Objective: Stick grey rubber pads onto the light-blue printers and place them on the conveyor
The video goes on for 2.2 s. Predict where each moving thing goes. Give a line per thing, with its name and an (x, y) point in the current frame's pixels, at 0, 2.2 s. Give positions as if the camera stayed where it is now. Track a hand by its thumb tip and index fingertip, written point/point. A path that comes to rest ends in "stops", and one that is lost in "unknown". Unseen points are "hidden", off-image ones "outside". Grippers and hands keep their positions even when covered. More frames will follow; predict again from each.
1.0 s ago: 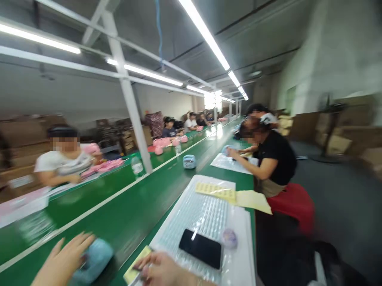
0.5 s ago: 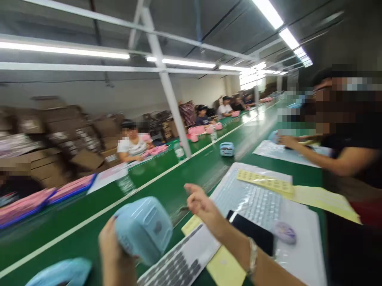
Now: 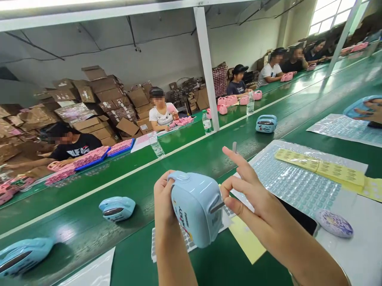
light-blue mini printer: (196, 208) (187, 195)
grey rubber pad: (217, 207) (195, 185)
grey rubber pad: (235, 148) (209, 213)
left hand: (181, 174)/(178, 181) (171, 170)/(172, 176)
right hand: (227, 193)/(225, 207) (214, 199)/(217, 211)

